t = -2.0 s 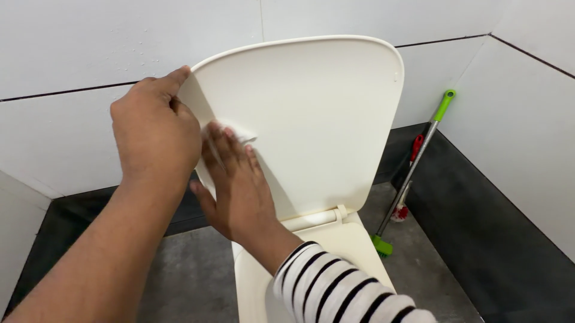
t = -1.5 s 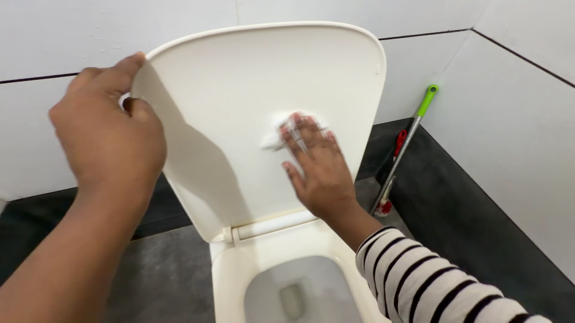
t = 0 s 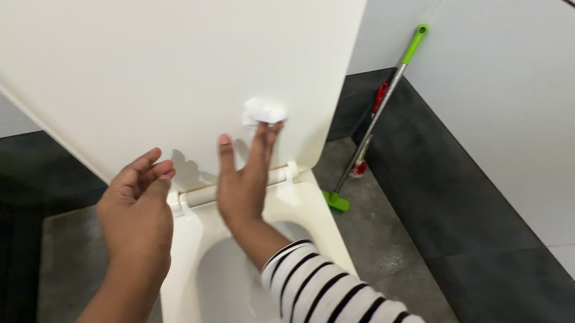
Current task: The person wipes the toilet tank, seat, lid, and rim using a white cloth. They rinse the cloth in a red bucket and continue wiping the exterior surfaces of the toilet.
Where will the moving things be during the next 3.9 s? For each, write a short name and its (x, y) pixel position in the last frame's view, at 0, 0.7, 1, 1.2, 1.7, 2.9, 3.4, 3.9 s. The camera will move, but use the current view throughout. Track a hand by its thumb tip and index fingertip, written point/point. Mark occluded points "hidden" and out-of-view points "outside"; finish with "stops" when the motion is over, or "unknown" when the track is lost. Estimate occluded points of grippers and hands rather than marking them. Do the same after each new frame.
white cloth: (264, 112) (248, 146) (279, 139) (251, 161) (182, 176) (121, 175) (90, 136) (13, 64)
left hand: (165, 178)/(161, 153) (172, 210)/(167, 183) (187, 201)/(184, 175) (171, 211)/(167, 185) (110, 247)/(105, 220) (104, 213)/(72, 182) (122, 170)/(108, 147) (142, 188)/(128, 154)
right hand: (222, 139)/(264, 117) (256, 180)/(247, 146) (251, 166)/(282, 139) (223, 170)/(247, 167) (169, 185)/(175, 182) (136, 164)/(148, 165) (99, 107)/(119, 109) (38, 18)/(70, 36)

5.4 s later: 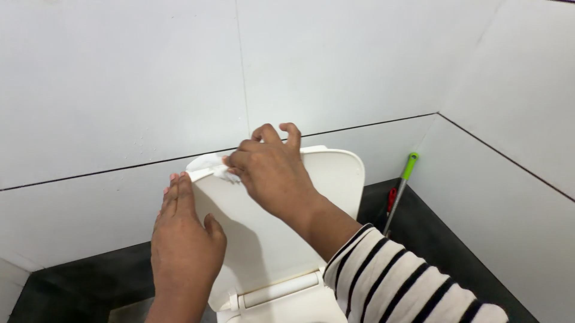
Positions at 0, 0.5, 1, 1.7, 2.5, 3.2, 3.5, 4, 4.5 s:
white cloth: (212, 167) (251, 158) (286, 149) (317, 147) (354, 172) (347, 216) (343, 251) (330, 266) (375, 244)
white toilet lid: (274, 215) (274, 215) (274, 215) (274, 215) (274, 215) (274, 215) (274, 215) (274, 215) (307, 215)
left hand: (207, 217)/(180, 174) (208, 218)/(179, 178) (270, 198)/(267, 143) (280, 207)/(274, 149) (337, 206)/(347, 148) (330, 256)/(353, 215) (332, 256)/(354, 213) (339, 237)/(357, 198) (331, 182)/(334, 158)
right hand: (238, 169)/(233, 164) (270, 161)/(269, 159) (302, 151)/(298, 148) (327, 155)/(327, 150) (352, 186)/(347, 187) (341, 236)/(342, 234) (335, 260)/(336, 257) (331, 274)/(332, 278) (373, 247)/(374, 245)

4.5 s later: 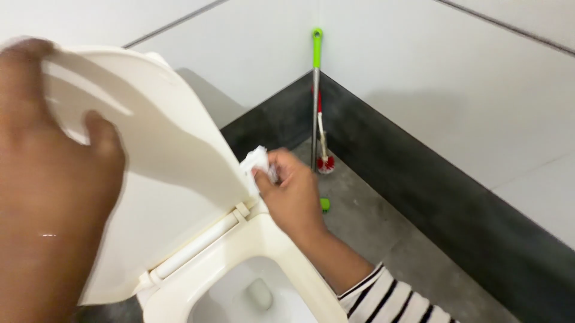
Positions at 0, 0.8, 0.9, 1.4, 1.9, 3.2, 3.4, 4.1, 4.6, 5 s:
white cloth: (257, 167) (339, 275) (346, 296) (339, 319) (243, 218) (208, 200) (165, 230) (146, 262) (152, 246) (169, 219)
white toilet lid: (126, 170) outside (255, 316) (241, 298) (254, 284) stops
left hand: (86, 115)/(49, 70) outside outside outside (214, 313)/(191, 292) (190, 277)/(177, 255) (151, 297)/(145, 276) outside/(157, 320) (179, 308)/(168, 290) (178, 302)/(171, 284)
right hand: (254, 172)/(257, 168) (342, 283)/(334, 266) (349, 302)/(340, 287) (343, 320)/(337, 308) (250, 212)/(249, 214) (201, 226)/(194, 207) (164, 262)/(155, 243) (156, 293)/(154, 292) (168, 269)/(157, 269) (174, 247)/(168, 245)

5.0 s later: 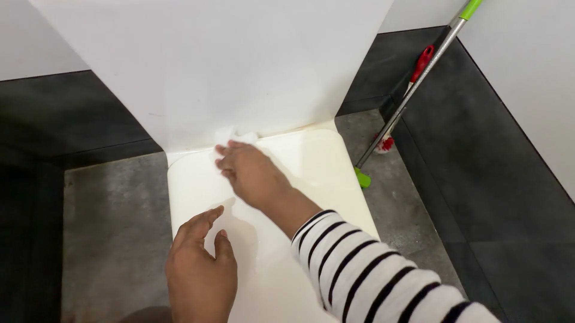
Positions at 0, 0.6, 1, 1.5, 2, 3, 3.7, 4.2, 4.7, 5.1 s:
white cloth: (235, 141) (271, 148) (296, 144) (336, 154) (326, 139) (216, 176) (219, 224) (262, 217) (297, 214) (335, 187)
left hand: (220, 233)/(218, 210) (249, 220)/(246, 196) (275, 195)/(252, 166) (291, 204)/(272, 173) (282, 217)/(271, 190) (193, 259)/(184, 234) (203, 262)/(195, 237) (228, 257)/(227, 232) (270, 251)/(272, 227) (307, 248)/(309, 223)
right hand: (228, 173)/(221, 168) (270, 178)/(264, 172) (294, 173)/(286, 166) (326, 179)/(321, 180) (309, 175)/(302, 166) (216, 215)/(199, 201) (230, 261)/(211, 252) (275, 247)/(252, 236) (314, 249)/(283, 224) (340, 220)/(318, 204)

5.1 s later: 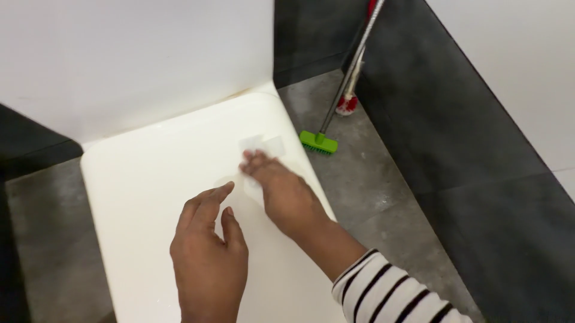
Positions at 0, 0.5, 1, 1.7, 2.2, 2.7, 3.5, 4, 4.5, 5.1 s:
white cloth: (261, 149) (290, 154) (297, 183) (290, 178) (264, 218) (225, 228) (133, 225) (184, 275) (224, 262) (267, 222)
left hand: (226, 216)/(227, 189) (260, 218)/(259, 192) (264, 240)/(264, 215) (228, 267)/(224, 237) (183, 282)/(179, 252) (134, 318)/(127, 287) outside/(90, 318) outside outside outside
right hand: (270, 183)/(246, 170) (294, 192)/(272, 175) (304, 221)/(285, 208) (289, 211)/(274, 202) (270, 257)/(249, 242) (234, 269)/(212, 255) (147, 274)/(131, 266) (200, 321)/(162, 306) (240, 294)/(209, 281) (273, 252)/(249, 235)

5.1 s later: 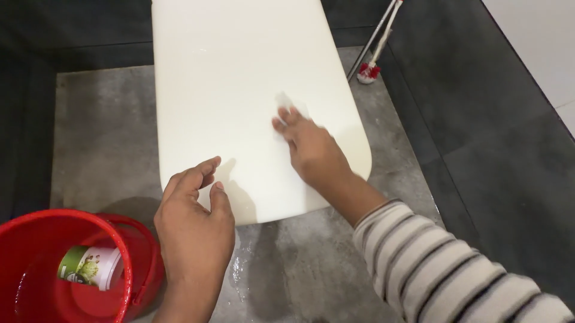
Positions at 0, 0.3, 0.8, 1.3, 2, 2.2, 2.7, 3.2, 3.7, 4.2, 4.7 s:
white cloth: (288, 109) (287, 130) (307, 133) (336, 143) (374, 179) (364, 155) (357, 152) (333, 158) (312, 158) (298, 176) (273, 183)
left hand: (216, 185)/(215, 162) (236, 180)/(235, 155) (284, 171)/(280, 144) (314, 182)/(311, 156) (325, 199)/(323, 172) (318, 208)/(316, 182) (297, 226)/(294, 200) (278, 218)/(276, 190) (244, 213)/(242, 185) (226, 222)/(222, 194) (202, 224)/(197, 196)
right hand: (288, 136)/(270, 120) (298, 167)/(273, 148) (318, 171)/(293, 153) (344, 180)/(321, 160) (355, 203)/(349, 176) (349, 191)/(337, 169) (339, 189)/(327, 171) (322, 197)/(308, 174) (307, 196)/(289, 171) (300, 210)/(280, 187) (279, 216)/(258, 196)

